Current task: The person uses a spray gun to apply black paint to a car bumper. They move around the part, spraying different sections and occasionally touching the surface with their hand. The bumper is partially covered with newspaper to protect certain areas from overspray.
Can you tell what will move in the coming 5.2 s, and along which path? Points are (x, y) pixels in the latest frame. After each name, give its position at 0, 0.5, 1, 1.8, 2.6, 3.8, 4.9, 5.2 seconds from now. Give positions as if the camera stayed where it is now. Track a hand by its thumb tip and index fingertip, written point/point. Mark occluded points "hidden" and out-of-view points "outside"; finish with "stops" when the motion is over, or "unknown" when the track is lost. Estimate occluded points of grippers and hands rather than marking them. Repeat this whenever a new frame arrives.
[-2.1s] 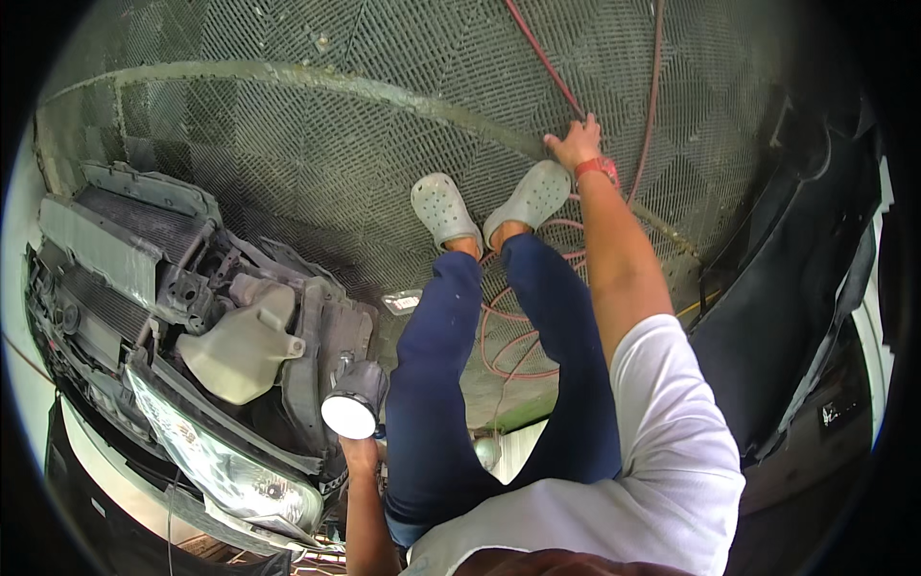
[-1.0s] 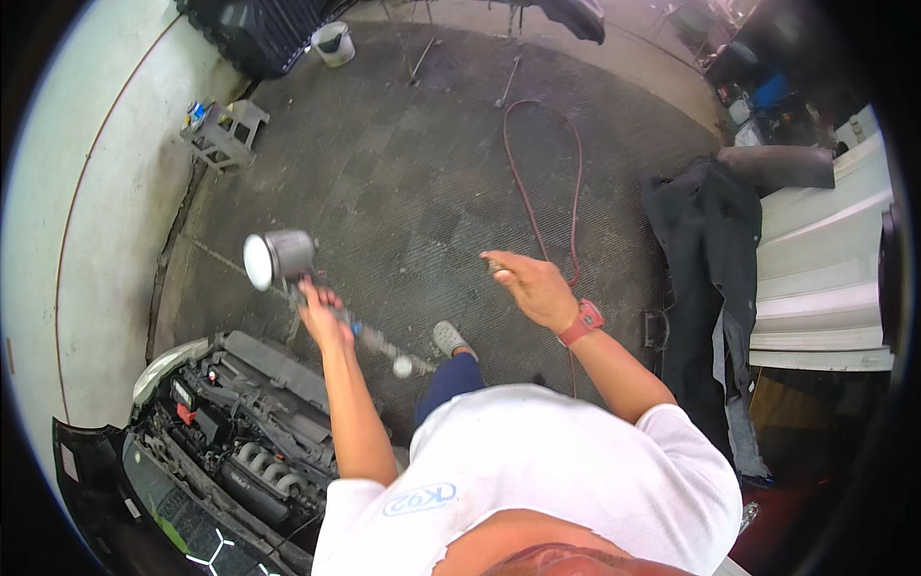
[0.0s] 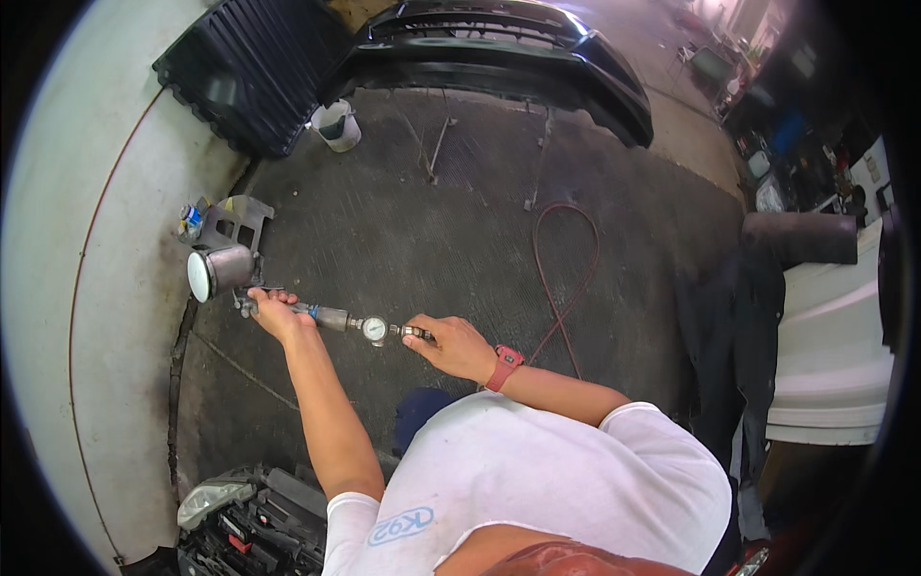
metal paint spray gun with cup: (253, 292) (212, 225) (186, 199) (491, 118) (539, 73) (482, 131) (525, 137) (532, 71)
red air hose: (558, 320) (488, 271) (394, 228) (487, 162) (422, 133) (445, 117) (473, 148) (490, 86)
left hand: (246, 289)/(264, 290) (208, 218)/(220, 214) (184, 195)/(196, 193) (359, 119)/(379, 128) (530, 144)/(522, 160) (455, 216)/(448, 206) (418, 144)/(420, 150) (510, 70)/(515, 49)
right hand: (408, 342)/(412, 331) (320, 275)/(336, 280) (256, 229)/(266, 214) (477, 105)/(490, 110) (547, 55)/(546, 71) (469, 115)/(512, 140) (525, 129)/(523, 140) (533, 60)/(529, 78)

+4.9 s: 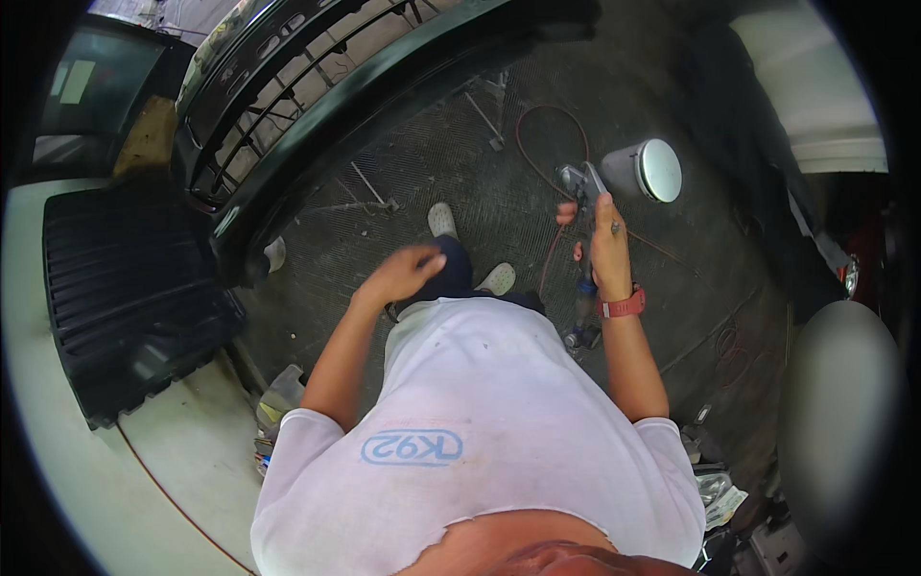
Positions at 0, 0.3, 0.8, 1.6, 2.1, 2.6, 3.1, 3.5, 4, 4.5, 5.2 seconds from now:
metal paint spray gun with cup: (597, 192) (555, 91) (549, 66) (544, 55) (555, 55) (562, 63) (411, 154) (285, 229) (227, 264) (206, 295) (181, 296)
red air hose: (551, 252) (521, 166) (477, 127) (507, 150) (529, 153) (526, 201) (499, 138) (357, 205) (270, 290) (252, 359) (197, 359)
left hand: (441, 269)/(431, 257) (464, 81)/(435, 42) (545, 79)/(523, 38) (548, 143)/(547, 144) (553, 138)/(553, 129) (541, 84)/(518, 43) (400, 186)/(390, 144) (294, 277)/(271, 250) (225, 278)/(215, 253) (231, 245)/(211, 221) (213, 175)/(212, 154)
right hand: (606, 193)/(580, 183) (562, 80)/(536, 93) (556, 53)/(539, 68) (560, 38)/(525, 53) (567, 35)/(540, 50) (563, 48)/(547, 73) (409, 155)/(405, 172) (274, 237)/(286, 236) (214, 272)/(234, 264) (194, 305)/(210, 287) (167, 304)/(191, 280)

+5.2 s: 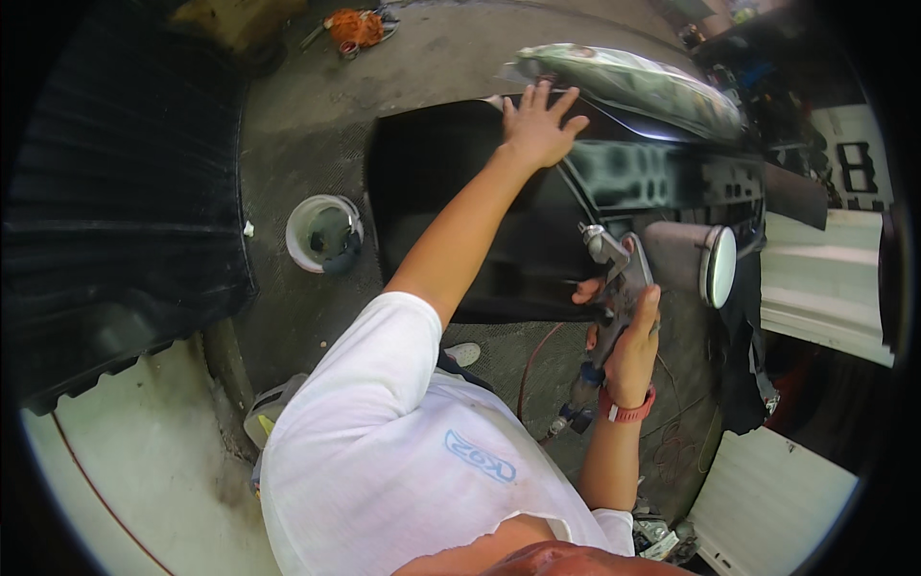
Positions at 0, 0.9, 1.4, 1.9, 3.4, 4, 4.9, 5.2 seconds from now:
metal paint spray gun with cup: (633, 271) (594, 286) (651, 281) (652, 263) (623, 340) (639, 406) (692, 368) (725, 307)
red air hose: (528, 367) (554, 323) (535, 337) (548, 325) (553, 370) (680, 356) (727, 391) (756, 359)
left hand: (583, 120)/(565, 87) (434, 142)/(433, 154) (657, 221)/(659, 169) (552, 118)/(520, 95) (576, 186)/(538, 146) (453, 246)/(429, 261) (604, 238)/(591, 194) (611, 127)/(585, 89)
right hand: (660, 282)/(619, 250) (611, 297)/(578, 280) (676, 293)/(641, 266) (677, 263)/(636, 251) (643, 359)/(607, 322) (650, 422)/(632, 381) (697, 386)/(678, 351) (730, 327)/(710, 290)

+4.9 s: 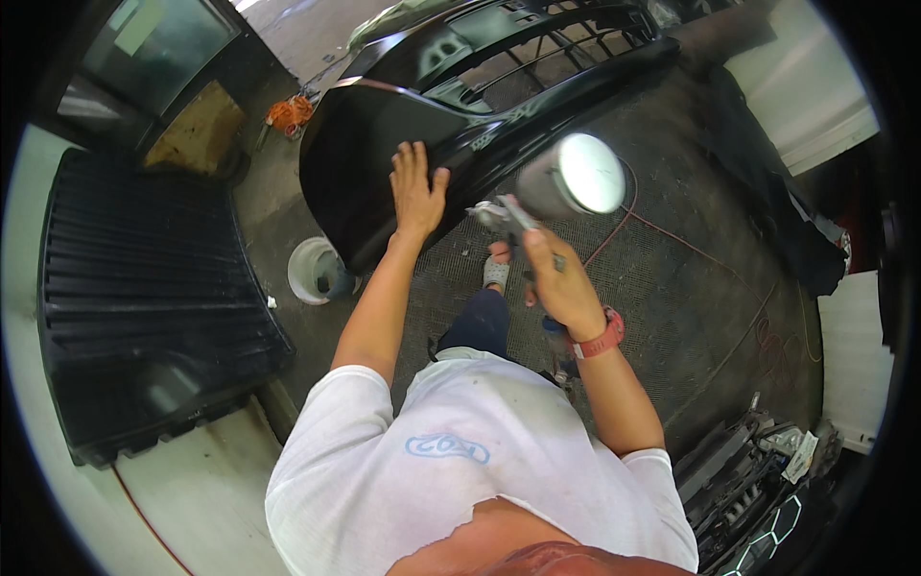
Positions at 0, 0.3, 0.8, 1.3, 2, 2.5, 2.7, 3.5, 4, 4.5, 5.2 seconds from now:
metal paint spray gun with cup: (530, 213) (509, 125) (592, 19) (662, 18) (729, 57) (706, 27) (700, 21) (699, 31) (695, 27) (675, 12) (679, 20)
red air hose: (627, 213) (654, 151) (672, 63) (745, 88) (738, 92) (724, 57) (713, 43) hidden hidden (655, 5) (674, 25)
left hand: (440, 168)/(407, 143) (383, 88)/(355, 80) (494, 34)/(466, 4) (587, 20)/outside (647, 35)/(627, 8) outside outside (676, 74)/(662, 64) (631, 40)/(622, 29) (574, 28)/(556, 25) (639, 84)/(627, 83)
right hand: (534, 227)/(510, 208) (505, 136)/(485, 126) (596, 15)/(571, 23) (673, 14)/(643, 18) (738, 55)/(715, 59) (714, 26)/(694, 29) (707, 20)/(690, 23) (705, 30)/(691, 30) (700, 26)/(686, 26) (681, 8)/(668, 16) (685, 19)/(673, 22)

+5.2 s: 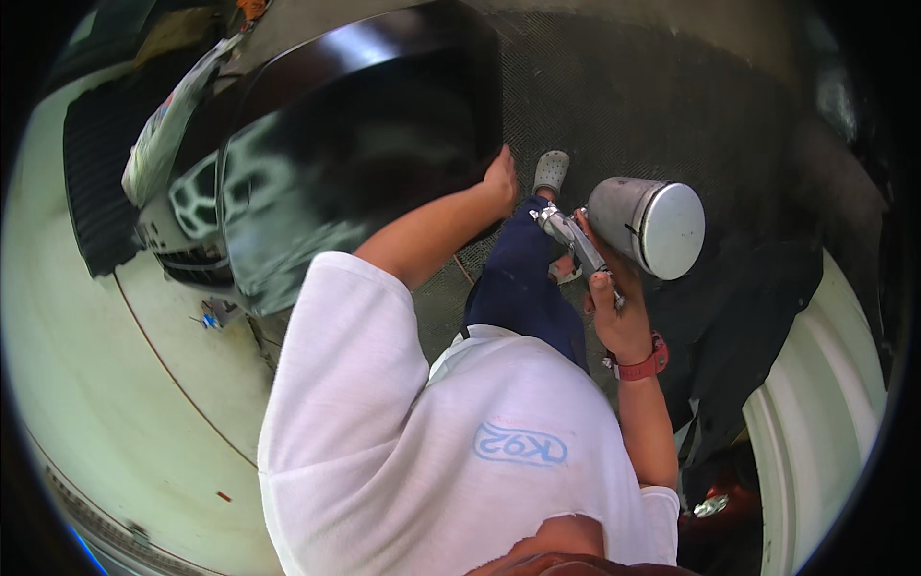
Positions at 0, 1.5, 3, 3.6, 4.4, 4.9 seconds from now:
metal paint spray gun with cup: (593, 242) (577, 301) (590, 254) (587, 268) (585, 256) (578, 270)
red air hose: (463, 268) (438, 360) hidden (457, 274) (503, 277) (527, 304)
left hand: (508, 200)/(504, 181) (337, 108)/(295, 78) (527, 226)/(540, 205) (375, 123)/(312, 152) (485, 191)/(479, 156) (533, 234)/(528, 189)
right hand: (592, 268)/(580, 223) (579, 327)/(566, 270) (587, 274)/(584, 233) (584, 287)/(574, 244) (592, 275)/(566, 248) (589, 293)/(554, 264)

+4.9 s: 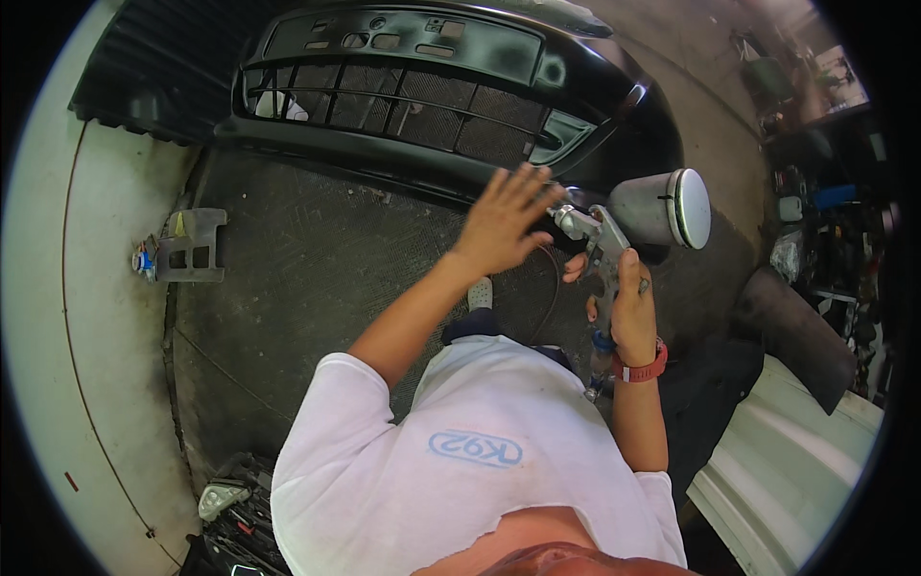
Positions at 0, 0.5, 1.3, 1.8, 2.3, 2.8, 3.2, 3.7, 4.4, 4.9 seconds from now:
metal paint spray gun with cup: (616, 233) (620, 249) (613, 262) (618, 263) (611, 297) (617, 273) (630, 256) (681, 172) (680, 27) (721, 19)
red air hose: (555, 281) (560, 258) (518, 204) (534, 203) (541, 223) (521, 176) (522, 171) (518, 125) (389, 131) (403, 91)
left hand: (545, 241)/(554, 187) (526, 213)/(522, 160) (537, 345)/(534, 353) (525, 328)/(528, 340) (436, 188)/(459, 204) (413, 161)/(445, 182) (433, 173)/(468, 195) (558, 228)/(567, 258) (676, 81)/(692, 121) (689, 171)/(692, 128)
right hand: (633, 244)/(583, 243) (632, 256)/(598, 239) (631, 269)/(593, 258) (632, 267)/(593, 258) (632, 290)/(593, 288) (630, 264)/(604, 269) (650, 247)/(615, 256) (698, 148)/(666, 185) outside/(673, 44) outside/(715, 40)

